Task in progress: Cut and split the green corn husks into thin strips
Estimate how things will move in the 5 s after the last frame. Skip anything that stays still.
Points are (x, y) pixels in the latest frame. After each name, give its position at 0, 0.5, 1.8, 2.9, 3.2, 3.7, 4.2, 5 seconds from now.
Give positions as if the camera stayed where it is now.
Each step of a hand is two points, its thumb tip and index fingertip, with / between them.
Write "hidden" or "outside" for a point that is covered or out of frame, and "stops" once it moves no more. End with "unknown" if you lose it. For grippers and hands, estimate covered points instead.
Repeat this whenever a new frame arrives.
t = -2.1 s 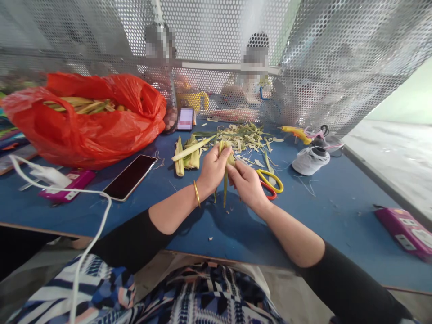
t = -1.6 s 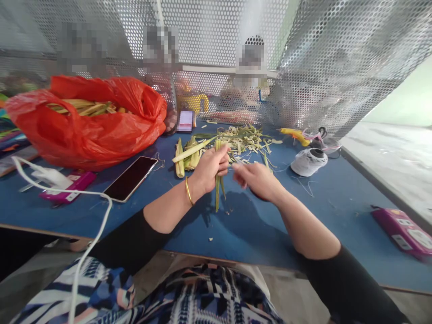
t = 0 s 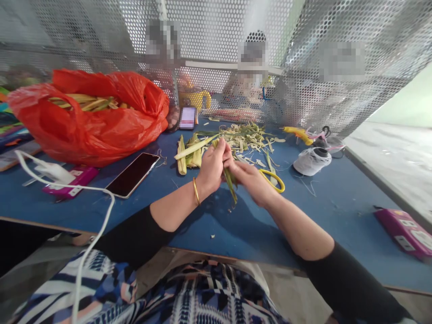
bundle of green husk strips: (227, 174) (224, 156) (234, 161) (215, 177) (216, 177) (221, 178) stops
red and yellow scissors: (269, 178) (269, 178) (269, 178) (260, 179) (249, 184) stops
pale green husk offcut: (269, 162) (269, 162) (269, 162) (269, 162) (275, 176) (281, 166) (332, 195) (353, 199)
left hand: (226, 130)/(228, 153) (217, 140)/(217, 141) (239, 158)/(236, 170) (230, 159)/(233, 165) (229, 159)/(233, 164) (235, 167)/(239, 175) (234, 165)/(238, 172) (235, 165)/(238, 171)
right hand: (227, 162)/(224, 172) (239, 164)/(239, 172) (244, 154)/(249, 157) (262, 184)/(265, 186) (276, 162)/(274, 164) (278, 165)/(272, 171) (326, 180)/(314, 178) (285, 165)/(282, 166)

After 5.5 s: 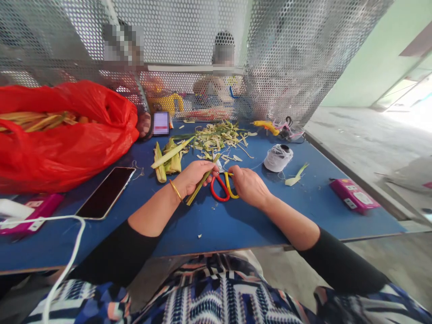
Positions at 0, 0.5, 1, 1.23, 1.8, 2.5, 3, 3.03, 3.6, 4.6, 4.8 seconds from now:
bundle of green husk strips: (203, 180) (208, 189) (196, 180) (193, 177) (191, 175) (191, 176) (185, 167) (185, 167) (181, 163) stops
red and yellow scissors: (223, 182) (223, 182) (223, 182) (218, 180) (270, 200) (248, 191) (244, 192) (242, 190) (246, 168) (241, 165) (235, 176)
piece of white thread: (243, 169) (239, 173) (232, 162) (230, 161) (225, 161) (222, 161) hidden hidden hidden hidden hidden
left hand: (214, 167)/(218, 172) (224, 177)/(224, 183) (209, 164)/(211, 167) (204, 159)/(208, 163) (203, 156)/(205, 160) (207, 156)/(206, 160) (194, 147)/(197, 150) (193, 147)/(196, 150) (188, 144)/(192, 147) stops
right hand: (233, 178)/(228, 177) (207, 203)/(208, 206) (261, 163)/(259, 155) (223, 190)/(223, 178) (259, 206)/(257, 196) (240, 176)/(240, 185) (241, 192)/(242, 184) (238, 189)/(239, 181) (239, 167)/(236, 162) (236, 168)/(234, 164) (235, 181)/(228, 176)

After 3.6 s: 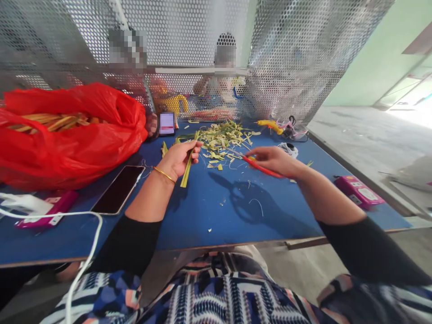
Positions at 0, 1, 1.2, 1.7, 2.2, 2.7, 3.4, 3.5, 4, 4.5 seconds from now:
bundle of green husk strips: (190, 161) (190, 163) (191, 163) (192, 163) (193, 164) (193, 165) (194, 166) (194, 166) (194, 166) (196, 169)
red and yellow scissors: (255, 164) (249, 161) (244, 171) (261, 159) (261, 154) (260, 147) (258, 139) (255, 142) (251, 151) (257, 166)
left hand: (196, 143)/(200, 145) (197, 144)/(201, 147) (197, 144)/(202, 146) (199, 145)/(203, 147) (201, 145)/(205, 148) (201, 146)/(206, 148) (204, 146)/(205, 148) (203, 145)/(205, 148) (203, 146)/(206, 149) (204, 148)/(209, 152)
right hand: (246, 164)/(243, 160) (243, 166)/(240, 162) (243, 178)/(235, 173) (257, 166)/(253, 163) (258, 159)/(253, 157) unknown

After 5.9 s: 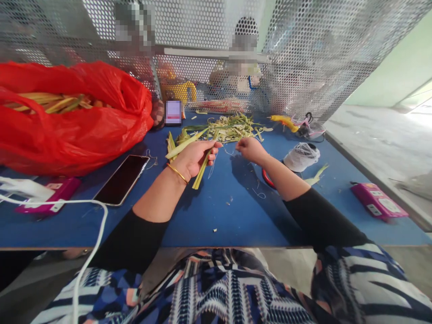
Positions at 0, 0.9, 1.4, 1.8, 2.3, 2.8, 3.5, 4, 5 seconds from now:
bundle of green husk strips: (204, 165) (204, 165) (205, 166) (216, 177) (217, 175) (220, 174) (231, 163) (226, 152) (223, 153)
piece of white thread: (228, 152) (224, 160) (255, 157) (239, 172) (239, 173) (240, 181) (242, 183) (239, 182) (237, 181)
left hand: (215, 143)/(219, 146) (215, 143)/(218, 146) (220, 144)/(221, 150) (233, 156)/(234, 161) (233, 157)/(233, 163) (233, 158)/(237, 165) (229, 165)/(232, 174) (228, 154)/(231, 163) (231, 153)/(229, 161)
right hand: (237, 151)/(234, 153) (227, 161)/(224, 160) (254, 125)/(248, 122) (229, 165)/(225, 163) (231, 168)/(236, 169) (238, 155)/(242, 161) (241, 156)/(249, 161) (238, 156)/(241, 163) (234, 160)/(238, 169)

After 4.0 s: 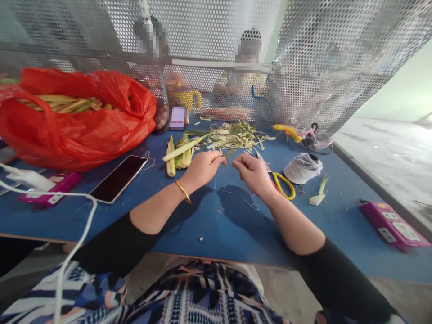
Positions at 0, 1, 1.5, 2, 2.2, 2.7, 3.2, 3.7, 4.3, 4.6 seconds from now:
bundle of green husk strips: (220, 157) (217, 157) (223, 163) (225, 171) (231, 176) (222, 167) (228, 160) (227, 165) stops
left hand: (222, 159)/(224, 169) (225, 158)/(223, 166) (226, 162)/(225, 170) (223, 175)/(223, 183) (231, 179)/(230, 185) (221, 168)/(222, 176) (227, 161)/(227, 167) (224, 165)/(227, 171) stops
right hand: (232, 162)/(235, 169) (227, 166)/(231, 175) (227, 165)/(233, 176) (226, 169)/(231, 178) (237, 160)/(239, 167) (223, 169)/(230, 180) (236, 157)/(238, 162) (229, 162)/(231, 168) (231, 168)/(233, 176) (230, 166)/(231, 174)

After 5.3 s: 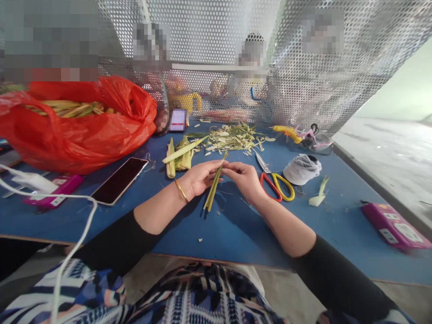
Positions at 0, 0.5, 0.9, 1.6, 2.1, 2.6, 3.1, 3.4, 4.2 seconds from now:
bundle of green husk strips: (215, 184) (214, 184) (212, 195) (212, 194) (213, 199) (210, 207) (211, 210) (210, 212) (214, 210)
piece of white thread: (227, 187) (228, 185) (229, 188) (228, 186) (229, 188) (228, 188) (226, 188) (226, 189) (228, 176)
left hand: (224, 162)/(226, 164) (224, 164)/(225, 167) (223, 175)/(227, 170) (223, 174)/(224, 176) (224, 175)/(224, 178) (224, 174)/(224, 176) (228, 180)/(224, 183) (231, 185)/(227, 186) (230, 185)/(232, 185)
right hand: (221, 169)/(221, 172) (224, 169)/(228, 174) (227, 170)/(230, 174) (231, 175)/(230, 179) (227, 174)/(228, 179) (226, 178)/(229, 182) (223, 175)/(226, 177) (222, 174)/(225, 176) (228, 167)/(228, 167)

